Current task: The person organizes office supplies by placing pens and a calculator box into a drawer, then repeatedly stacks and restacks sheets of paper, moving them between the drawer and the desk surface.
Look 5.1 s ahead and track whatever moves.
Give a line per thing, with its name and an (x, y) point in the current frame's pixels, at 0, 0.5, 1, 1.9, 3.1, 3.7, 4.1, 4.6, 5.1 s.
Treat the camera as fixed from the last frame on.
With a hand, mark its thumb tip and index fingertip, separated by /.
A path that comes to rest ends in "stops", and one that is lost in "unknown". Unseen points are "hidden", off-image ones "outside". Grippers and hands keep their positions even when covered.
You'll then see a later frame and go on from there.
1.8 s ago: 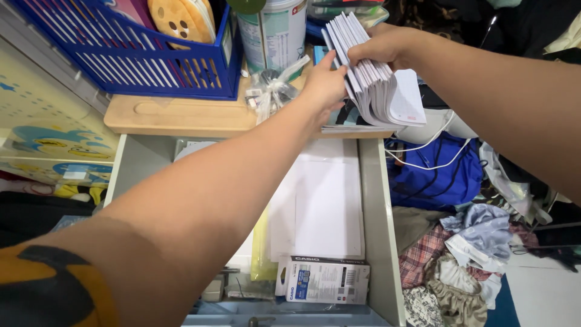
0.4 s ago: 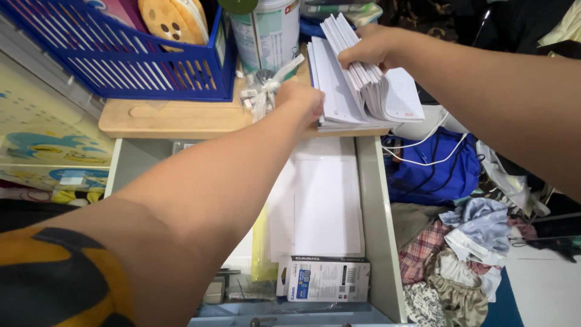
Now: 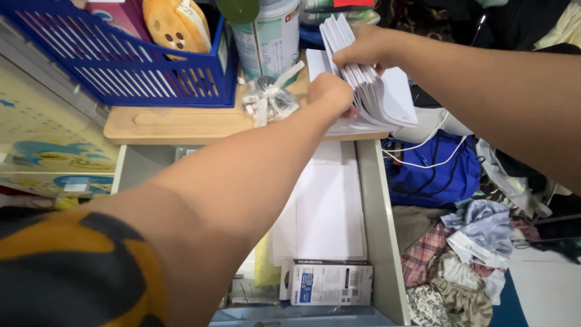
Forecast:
thick stack of white paper: (377, 86) (363, 83) (329, 126) stops
thin bundle of grid paper: (322, 73) (272, 51) (290, 70) (322, 106) (312, 142) (329, 144) (333, 139) (331, 163) (362, 82)
left hand: (340, 85)/(345, 95) (223, 81)/(240, 82) (265, 80)/(215, 20) (224, 41)/(258, 50) (271, 63)/(285, 51) (293, 64)/(307, 59) (298, 63)/(310, 62) (282, 160)/(288, 162) (328, 86)/(315, 78)
right hand: (339, 64)/(344, 56) (319, 68)/(327, 59) (320, 55)/(312, 32) (386, 71)/(350, 80) (372, 74)/(319, 90) (412, 70)/(343, 93) (412, 67)/(338, 89) (356, 139)/(351, 125) (386, 84)/(396, 71)

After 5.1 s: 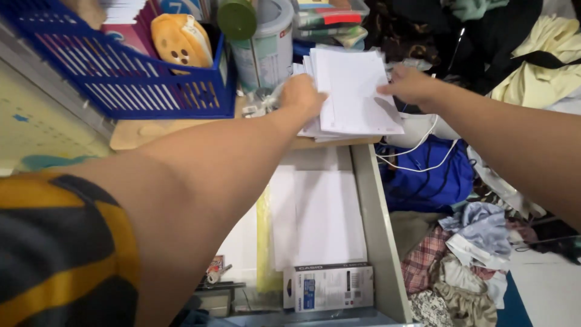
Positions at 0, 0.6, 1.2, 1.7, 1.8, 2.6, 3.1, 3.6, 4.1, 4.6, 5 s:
thick stack of white paper: (338, 114) (388, 88) (389, 85) (391, 87) (390, 86) (366, 62) (356, 67) (345, 100) (345, 100) (342, 102) (347, 104)
thin bundle of grid paper: (356, 91) (360, 90) (355, 90) (368, 92) (368, 92) (350, 81) (353, 70) (346, 94) stops
left hand: (325, 96)/(312, 90) (322, 77)/(301, 97) (328, 81)/(313, 98) (344, 87)/(336, 103) (352, 89)/(348, 99) (331, 79)/(291, 36) (330, 77)/(317, 70) (316, 99)/(300, 97) (314, 101)/(308, 101) (305, 103)/(307, 107) (325, 114)/(327, 111)
right hand: (379, 91)/(387, 79) (376, 82)/(377, 91) (386, 68)/(368, 83) (384, 81)/(371, 92) (383, 85)/(372, 97) (377, 65)/(362, 42) (372, 65)/(376, 60) (362, 98)/(365, 103) (360, 104)/(374, 87) (360, 107)/(378, 88) (360, 107)/(378, 90)

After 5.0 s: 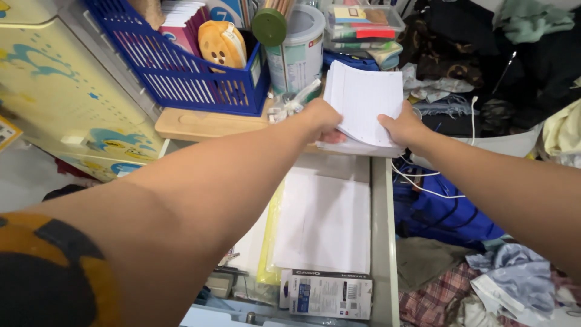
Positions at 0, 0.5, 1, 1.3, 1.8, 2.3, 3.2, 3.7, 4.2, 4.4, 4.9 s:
thin bundle of grid paper: (365, 102) (308, 131) (213, 211) (218, 192) (215, 185) (218, 183) (217, 161) stops
left hand: (341, 119)/(344, 117) (268, 173)/(276, 171) (193, 243)/(200, 240) (204, 215)/(208, 212) (204, 208)/(205, 206) (218, 203)/(219, 206) (305, 152)/(307, 155) (333, 128)/(334, 127) (341, 116)/(330, 112) (333, 121)/(329, 113) (313, 127)/(321, 117)
right hand: (379, 117)/(402, 102) (345, 121)/(338, 115) (253, 209)/(253, 217) (253, 211)/(250, 215) (246, 214)/(248, 215) (244, 214)/(251, 212) (358, 146)/(359, 134) (385, 140)/(412, 144) (372, 145)/(409, 130) (372, 148)/(409, 133) (383, 123)/(405, 121)

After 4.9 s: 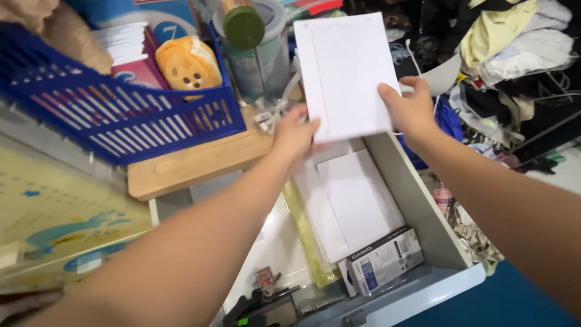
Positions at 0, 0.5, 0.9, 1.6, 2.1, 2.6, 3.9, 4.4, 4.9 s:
thin bundle of grid paper: (347, 77) (269, 241) (227, 226) (222, 230) (217, 225) (244, 244) stops
left hand: (318, 121)/(317, 109) (245, 281)/(246, 271) (210, 255)/(206, 246) (235, 262)/(234, 267) (226, 254)/(234, 261) (228, 238)/(231, 240) (321, 116)/(319, 118) (316, 105)/(326, 112) (320, 106)/(323, 102)
right hand: (381, 93)/(395, 84) (299, 238)/(297, 229) (256, 242)/(258, 232) (247, 237)/(253, 224) (251, 235)/(255, 219) (275, 201)/(271, 200) (342, 133)/(347, 109) (330, 129)/(345, 110) (345, 96)/(352, 112)

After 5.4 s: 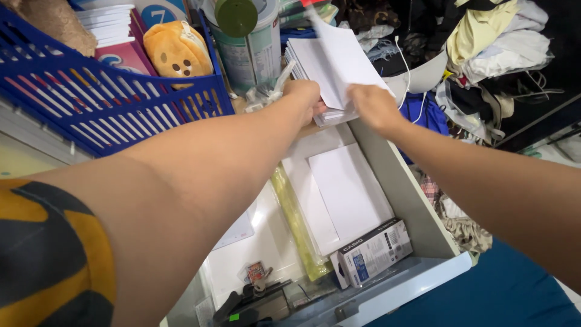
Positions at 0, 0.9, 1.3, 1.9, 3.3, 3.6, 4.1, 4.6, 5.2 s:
thin bundle of white paper: (345, 56) (265, 199) (218, 221) (209, 214) (232, 226) stops
left hand: (313, 88)/(316, 85) (246, 255)/(248, 236) (207, 266)/(202, 249) (225, 255)/(214, 257) (263, 177)/(265, 169) (291, 128)/(294, 126) (313, 94)/(309, 94) (318, 94)/(317, 94) (315, 90)/(317, 92)
right hand: (352, 88)/(350, 95) (298, 202)/(295, 203) (263, 234)/(263, 223) (251, 238)/(249, 227) (300, 124)/(303, 118) (310, 99)/(330, 82) (323, 93)/(326, 92) (334, 104)/(328, 91) (330, 103)/(328, 94)

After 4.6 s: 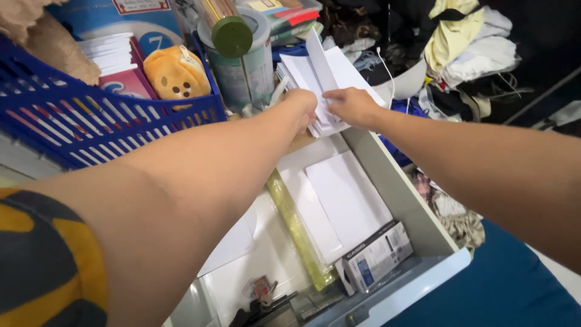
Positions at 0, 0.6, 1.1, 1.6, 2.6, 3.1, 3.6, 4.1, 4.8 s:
bundle of grid paper sheets: (334, 77) (333, 79) (334, 68) (340, 66) (349, 66) (345, 65) (304, 150) (292, 193) (286, 189)
left hand: (315, 101)/(313, 101) (312, 97)/(314, 98) (294, 87)/(292, 86) (302, 100)/(301, 98) (313, 91)/(311, 95) (319, 101)/(308, 87) (248, 186)/(225, 170) (237, 213)/(236, 219) (239, 220)/(216, 199)
right hand: (333, 110)/(325, 98) (329, 109)/(325, 100) (328, 105)/(316, 81) (340, 101)/(325, 86) (349, 108)/(323, 77) (369, 57)/(361, 59) (321, 127)/(303, 139) (315, 152)/(295, 169) (318, 130)/(287, 163)

